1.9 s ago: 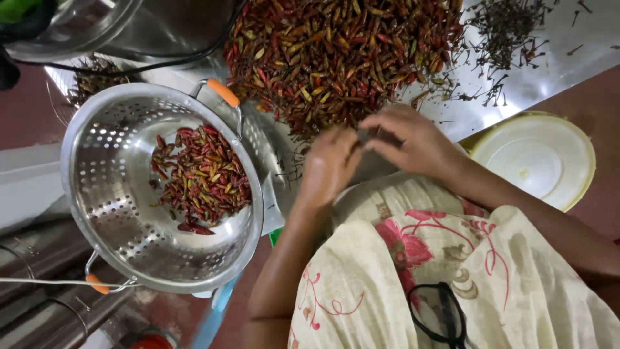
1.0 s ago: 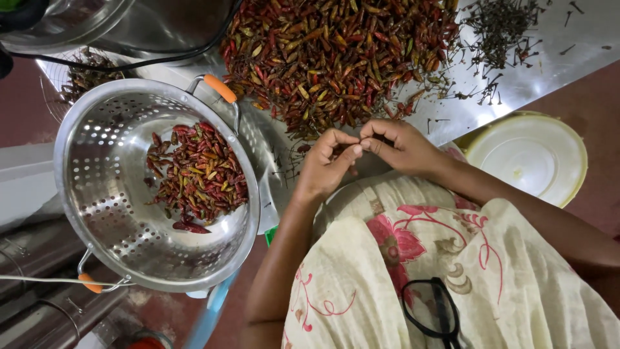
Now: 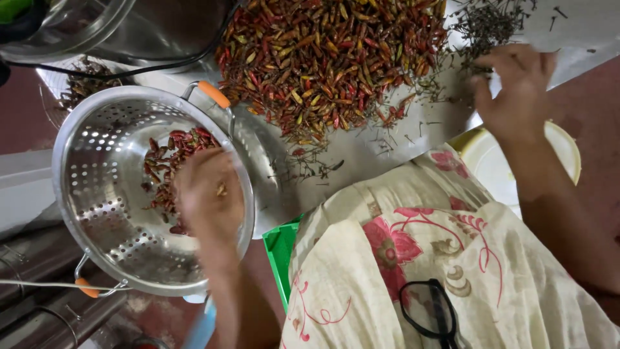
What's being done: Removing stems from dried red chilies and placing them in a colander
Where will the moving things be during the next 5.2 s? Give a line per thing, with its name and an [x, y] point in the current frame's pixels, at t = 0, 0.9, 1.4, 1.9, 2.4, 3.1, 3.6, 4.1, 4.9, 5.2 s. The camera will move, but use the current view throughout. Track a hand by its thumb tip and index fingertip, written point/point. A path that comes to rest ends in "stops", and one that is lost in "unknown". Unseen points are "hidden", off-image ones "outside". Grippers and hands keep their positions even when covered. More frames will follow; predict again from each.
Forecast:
handful of dried red chilies: hidden hidden hidden hidden hidden hidden [324, 111] [337, 105] [334, 131] [329, 132]
small dark dried chili: hidden [373, 121] [359, 149] [333, 163] hidden hidden hidden hidden hidden hidden
left hand: [230, 165]/[235, 159] [362, 127]/[365, 120] [351, 149]/[355, 144] [324, 158]/[326, 152] [253, 162]/[255, 152] [340, 90]/[336, 67] [294, 83]/[337, 68] [270, 84]/[344, 60] [283, 80]/[336, 79] [277, 79]/[339, 80]
right hand: [476, 75]/[477, 61] [392, 124]/[384, 118] [362, 154]/[364, 150] [363, 163]/[364, 159] [365, 149]/[364, 142] [388, 133]/[388, 130] [382, 100]/[379, 94] [366, 109]/[354, 97] [340, 121]/[319, 121] [340, 133]/[325, 125]

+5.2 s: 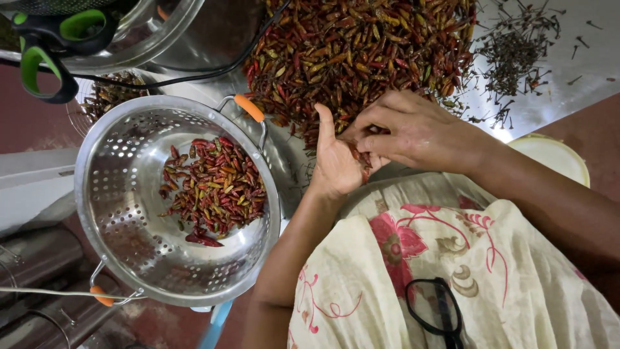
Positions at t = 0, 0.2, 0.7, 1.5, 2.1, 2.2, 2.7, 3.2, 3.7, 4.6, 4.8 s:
handful of dried red chilies: [362, 155] [365, 148] [368, 136] [387, 143] [385, 142] [385, 141] [382, 140] [381, 140] [381, 137] [382, 133] [379, 137]
left hand: [312, 101]/[378, 107] [316, 106]/[376, 117] [319, 108]/[379, 101] [385, 132]/[390, 120] [391, 141]/[394, 139] [389, 142]/[394, 138] [342, 109]/[397, 108] [357, 113]/[399, 115] [397, 143]/[399, 137] [324, 106]/[397, 100] [322, 104]/[396, 99]
right hand: [372, 157]/[359, 148] [376, 166]/[356, 167] [387, 123]/[379, 113] [394, 127]/[392, 122] [401, 135]/[402, 132] [405, 131]/[403, 128] [418, 126]/[410, 118] [419, 129]/[421, 122] [409, 134]/[404, 139] [424, 134]/[417, 127] [397, 151]/[388, 141]

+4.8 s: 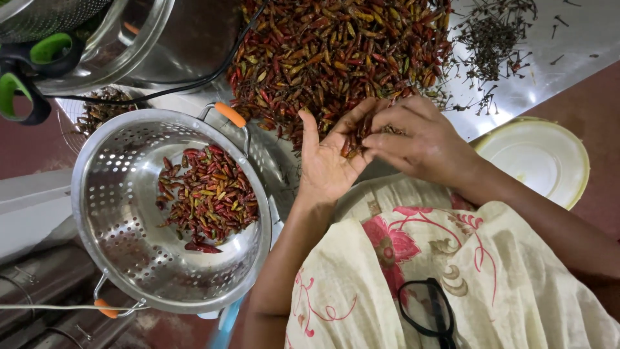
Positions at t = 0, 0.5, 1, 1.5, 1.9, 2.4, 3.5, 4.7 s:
handful of dried red chilies: [356, 139] [356, 137] [358, 143] [352, 152] [350, 155] [353, 150] [351, 164] [349, 149]
left hand: [298, 111]/[370, 100] [295, 113]/[367, 102] [301, 114]/[370, 107] [299, 114]/[369, 105] [302, 114]/[369, 108] [345, 132]/[361, 131] [364, 140]/[365, 139] [338, 130]/[365, 125]
right hand: [374, 152]/[365, 143] [380, 139]/[377, 133] [374, 146]/[364, 139] [365, 148]/[356, 141] [359, 165]/[351, 150] [376, 143]/[379, 133] [371, 139]/[367, 144] [442, 81]/[448, 82]

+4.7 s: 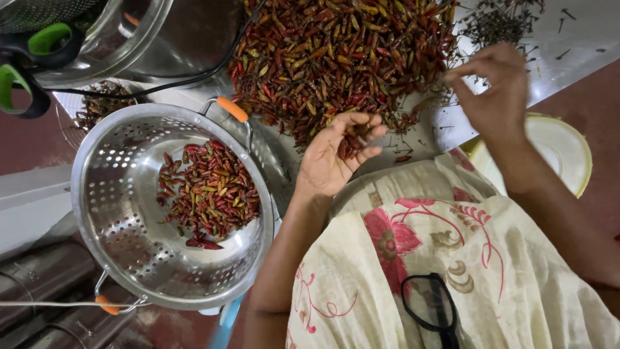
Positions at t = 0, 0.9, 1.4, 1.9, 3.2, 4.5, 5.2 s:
left hand: [340, 125]/[366, 119] [301, 106]/[375, 94] [304, 108]/[369, 100] [379, 136]/[381, 131] [311, 107]/[375, 93] [360, 128]/[376, 115] [314, 110]/[371, 104]
right hand: [445, 75]/[451, 76] [362, 150]/[369, 138] [380, 133]/[383, 134] [386, 136]/[384, 138] [372, 160]/[359, 145] [386, 128]/[392, 122] [436, 108]/[434, 109]

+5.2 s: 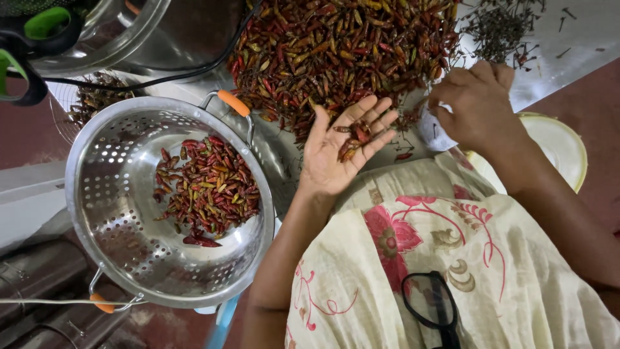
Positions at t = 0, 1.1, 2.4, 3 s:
left hand: [317, 106]/[374, 100] [332, 107]/[374, 105] [315, 103]/[384, 97] [304, 109]/[373, 104]
right hand: [437, 107]/[435, 107] [379, 125]/[379, 117] [463, 76]/[468, 58] [362, 140]/[359, 131]

